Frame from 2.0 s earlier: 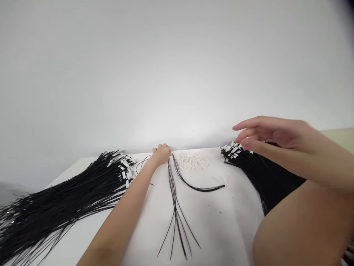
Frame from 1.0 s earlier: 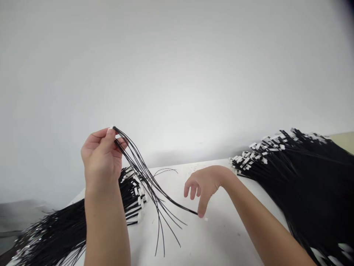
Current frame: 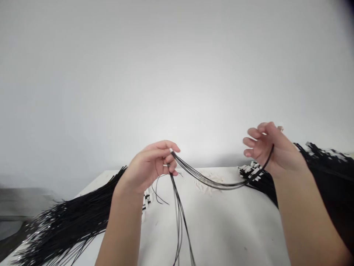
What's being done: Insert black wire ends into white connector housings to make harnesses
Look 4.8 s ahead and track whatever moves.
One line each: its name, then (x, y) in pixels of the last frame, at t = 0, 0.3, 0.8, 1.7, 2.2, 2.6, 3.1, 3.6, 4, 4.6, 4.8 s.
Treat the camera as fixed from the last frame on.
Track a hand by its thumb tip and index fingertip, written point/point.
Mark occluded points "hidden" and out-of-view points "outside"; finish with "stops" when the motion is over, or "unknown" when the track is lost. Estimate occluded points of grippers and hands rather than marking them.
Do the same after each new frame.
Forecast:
black wire harness with white connectors: (191, 177) (212, 193) (201, 208) (192, 195) (196, 198) (190, 197) (191, 199) (193, 203) stops
left hand: (170, 151)/(177, 150) (196, 169)/(201, 167) (188, 175)/(189, 183) (179, 183)/(182, 193) (180, 185)/(184, 194) (174, 181)/(175, 187) (178, 183)/(180, 190) (181, 183)/(184, 191) (182, 184)/(184, 193) stops
right hand: (262, 123)/(259, 137) (207, 157)/(214, 165) (199, 181)/(195, 182) (188, 202)/(185, 209) (191, 199)/(186, 201) (205, 207)/(204, 208) (234, 163)/(229, 165) (202, 193)/(198, 194) (201, 196)/(200, 201) (201, 199)/(197, 201) (200, 200)/(196, 201)

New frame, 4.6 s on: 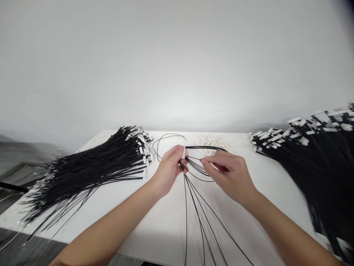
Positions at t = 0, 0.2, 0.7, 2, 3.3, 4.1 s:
black wire harness with white connectors: (195, 168) (195, 169) (196, 173) (195, 175) (195, 167) (202, 172)
left hand: (184, 147)/(186, 157) (184, 147)/(187, 158) (189, 152)/(191, 163) (191, 154)/(194, 164) (187, 149)/(190, 158) (189, 151)/(191, 159)
right hand: (206, 163)/(201, 165) (206, 165)/(200, 165) (203, 168)/(200, 167) (202, 169)/(199, 172) (198, 171)/(194, 177) (220, 146)/(215, 149)

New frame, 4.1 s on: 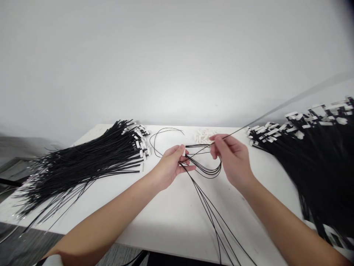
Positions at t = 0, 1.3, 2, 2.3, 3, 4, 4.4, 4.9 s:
left hand: (185, 144)/(187, 153) (181, 139)/(183, 149) (182, 140)/(184, 150) (183, 141)/(185, 150) (185, 143)/(187, 151) (187, 145)/(190, 156) (187, 145)/(190, 155) (190, 148)/(193, 159)
right hand: (217, 139)/(211, 142) (206, 159)/(210, 165) (210, 158)/(213, 164) (211, 158)/(213, 164) (204, 157)/(202, 157) (201, 161)/(197, 163) (200, 161)/(199, 163) (198, 163)/(197, 162)

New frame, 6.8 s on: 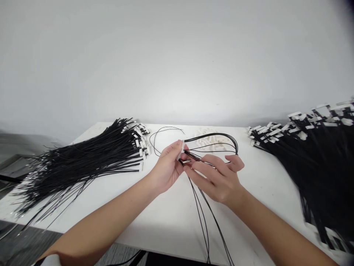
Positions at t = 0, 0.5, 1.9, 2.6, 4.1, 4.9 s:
black wire harness with white connectors: (198, 154) (198, 154) (198, 157) (199, 154) (195, 157) (194, 161)
right hand: (193, 167)/(191, 171) (196, 163)/(194, 167) (230, 146)/(227, 142) (226, 143)/(227, 151) (211, 153)/(212, 158) (207, 157)/(206, 160)

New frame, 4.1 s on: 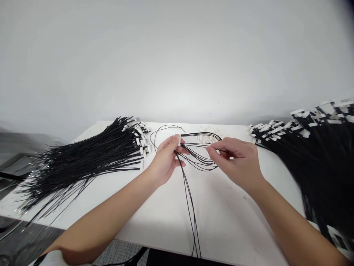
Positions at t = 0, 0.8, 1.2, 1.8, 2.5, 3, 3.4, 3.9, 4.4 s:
black wire harness with white connectors: (195, 155) (194, 158) (193, 162) (193, 162) (194, 155) (193, 155) (194, 155) (199, 157) (198, 156)
left hand: (181, 136)/(183, 142) (184, 137)/(186, 145) (187, 142)/(191, 151) (188, 143)/(191, 152) (184, 139)/(187, 147) (184, 140)/(187, 147) (185, 140)/(188, 148) (184, 139)/(186, 147) (183, 138)/(186, 146)
right hand: (211, 151)/(213, 155) (208, 155)/(206, 157) (203, 158)/(207, 165) (200, 157)/(205, 164) (195, 164)/(194, 170) (195, 164)/(193, 171) (196, 162)/(195, 167) (238, 125)/(238, 129) (223, 134)/(222, 136)

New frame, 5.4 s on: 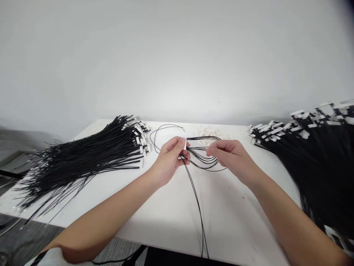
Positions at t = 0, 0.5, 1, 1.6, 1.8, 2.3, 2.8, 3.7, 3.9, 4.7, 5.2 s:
black wire harness with white connectors: (198, 155) (195, 158) (195, 159) (195, 160) (194, 152) (198, 146) (197, 145) (200, 149) (200, 149) (196, 145) (197, 145)
left hand: (185, 139)/(188, 147) (188, 143)/(192, 152) (190, 144)/(194, 153) (190, 144)/(194, 153) (182, 137)/(187, 144) (179, 134)/(183, 140) (179, 134)/(182, 141) (179, 135)/(184, 142) (180, 136)/(185, 142) (176, 134)/(181, 141) (176, 134)/(182, 140)
right hand: (207, 149)/(211, 158) (203, 156)/(202, 158) (203, 158)/(203, 165) (201, 158)/(202, 164) (203, 153)/(200, 151) (201, 162)/(198, 170) (196, 168)/(193, 166) (260, 126)/(252, 124) (272, 120)/(254, 121) (204, 169)/(204, 183) (204, 169)/(206, 185)

